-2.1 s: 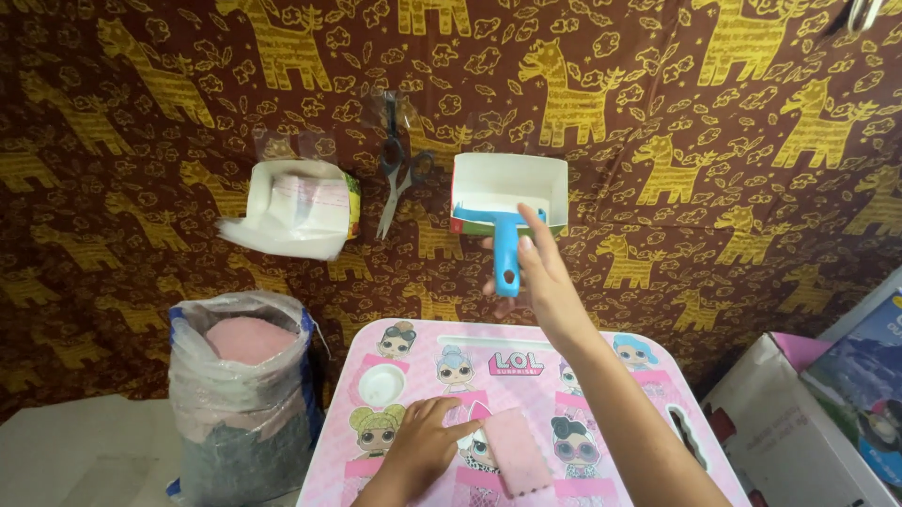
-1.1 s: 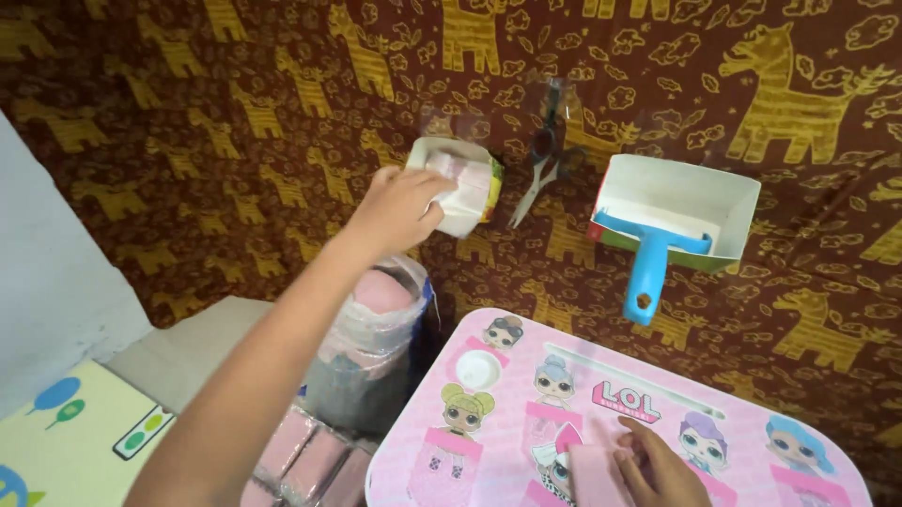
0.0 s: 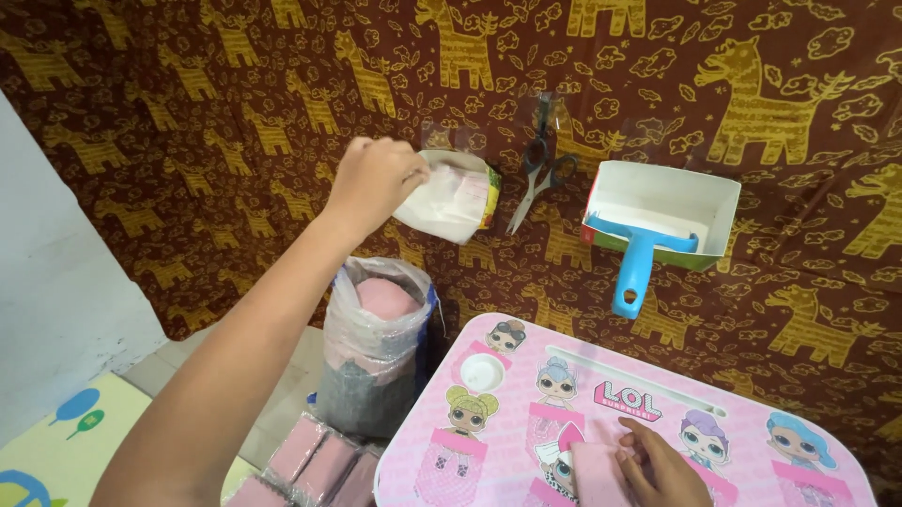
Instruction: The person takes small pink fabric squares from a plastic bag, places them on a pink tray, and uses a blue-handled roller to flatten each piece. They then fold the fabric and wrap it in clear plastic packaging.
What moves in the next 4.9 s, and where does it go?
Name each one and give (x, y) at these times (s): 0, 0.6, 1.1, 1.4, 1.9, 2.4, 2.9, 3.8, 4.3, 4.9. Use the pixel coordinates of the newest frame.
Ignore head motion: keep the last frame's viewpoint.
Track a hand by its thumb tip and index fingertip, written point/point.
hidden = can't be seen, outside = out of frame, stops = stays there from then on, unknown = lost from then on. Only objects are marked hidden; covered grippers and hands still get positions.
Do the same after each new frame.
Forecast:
folded pink fabric square: (599, 475) (603, 486) (601, 491) (601, 491) (601, 491) (601, 491) (599, 493) (701, 438) (645, 449) (623, 466)
clear plastic packaging sleeve: (440, 193) (519, 241) (600, 452) (598, 458) (595, 457) (588, 450) (584, 450) (585, 460) (604, 480) (598, 471)
left hand: (430, 177)/(430, 177) (496, 283)/(512, 277) (582, 465)/(594, 457) (593, 495)/(600, 495) (571, 413)/(547, 368) (563, 402)/(566, 409) (563, 409)/(566, 417) (582, 435)/(581, 436) (600, 459)/(600, 459) (593, 440)/(596, 446)
right hand: (620, 452)/(623, 421) (628, 449)/(623, 425) (623, 454)/(605, 413) (637, 448)/(622, 425) (622, 449)/(622, 432) (651, 446)/(632, 426) (600, 476)/(609, 446) (723, 430)/(739, 414) (665, 433)/(677, 416) (626, 449)/(633, 423)

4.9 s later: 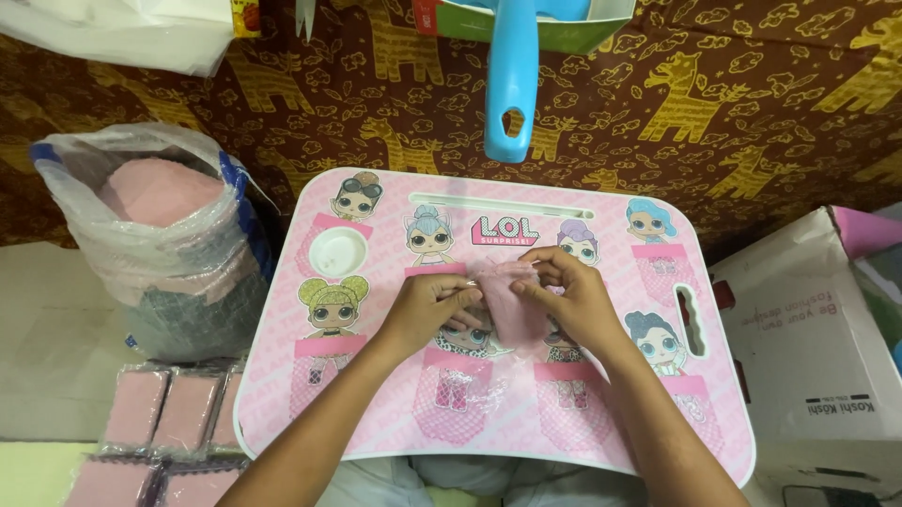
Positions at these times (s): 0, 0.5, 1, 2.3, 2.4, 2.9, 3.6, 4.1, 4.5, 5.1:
folded pink fabric square: (513, 304) (503, 312) (493, 331) (483, 286) (483, 286) (475, 293) (480, 289) (478, 296) (482, 280) (485, 282)
clear plastic packaging sleeve: (490, 321) (489, 318) (488, 331) (483, 275) (484, 275) (476, 279) (482, 271) (479, 276) (484, 262) (485, 265)
left hand: (481, 293)/(485, 295) (477, 290)/(482, 283) (480, 293)/(484, 285) (455, 263)/(466, 243) (457, 264)/(464, 244) (445, 253)/(444, 221) (455, 271)/(472, 257) (460, 265)/(452, 236) (441, 259)/(452, 245) (438, 254)/(447, 246)
right hand: (515, 290)/(519, 260) (507, 301)/(506, 269) (493, 314)/(489, 299) (522, 268)/(527, 245) (522, 270)/(534, 245) (507, 274)/(498, 268) (508, 278)/(508, 242) (512, 274)/(508, 259) (537, 261)/(526, 247) (536, 259)/(528, 246)

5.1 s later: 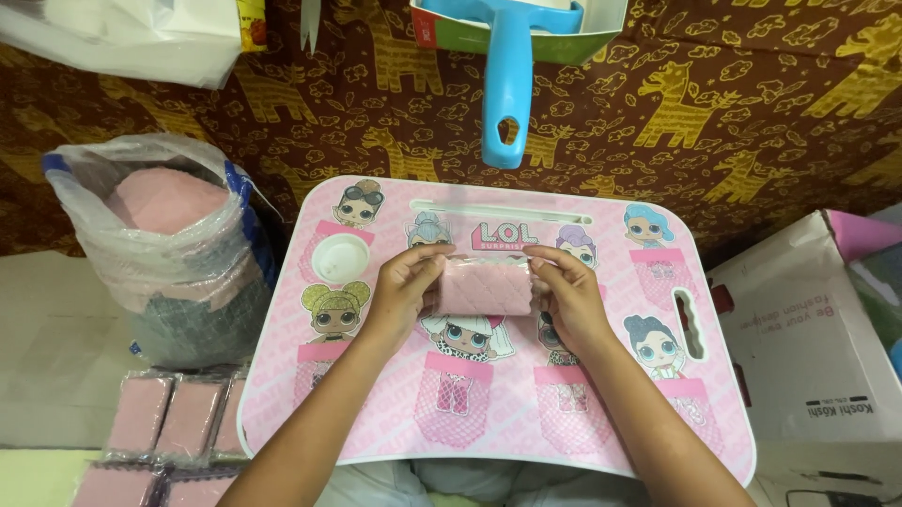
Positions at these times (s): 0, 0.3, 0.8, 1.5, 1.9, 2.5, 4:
folded pink fabric square: (485, 287) (485, 286) (487, 290) (483, 277) (483, 273) (491, 263) (426, 256)
clear plastic packaging sleeve: (485, 270) (485, 272) (487, 286) (483, 277) (483, 273) (491, 260) (421, 257)
left hand: (438, 260)/(447, 252) (437, 258)/(445, 246) (434, 263)/(441, 266) (446, 264)/(428, 219) (437, 252)/(424, 222) (485, 306)/(477, 260) (388, 276)/(388, 257)
right hand: (535, 264)/(527, 251) (535, 264)/(530, 251) (547, 263)/(532, 262) (516, 288)/(512, 268) (514, 276)/(518, 277) (494, 304)/(485, 277) (521, 274)/(512, 249)

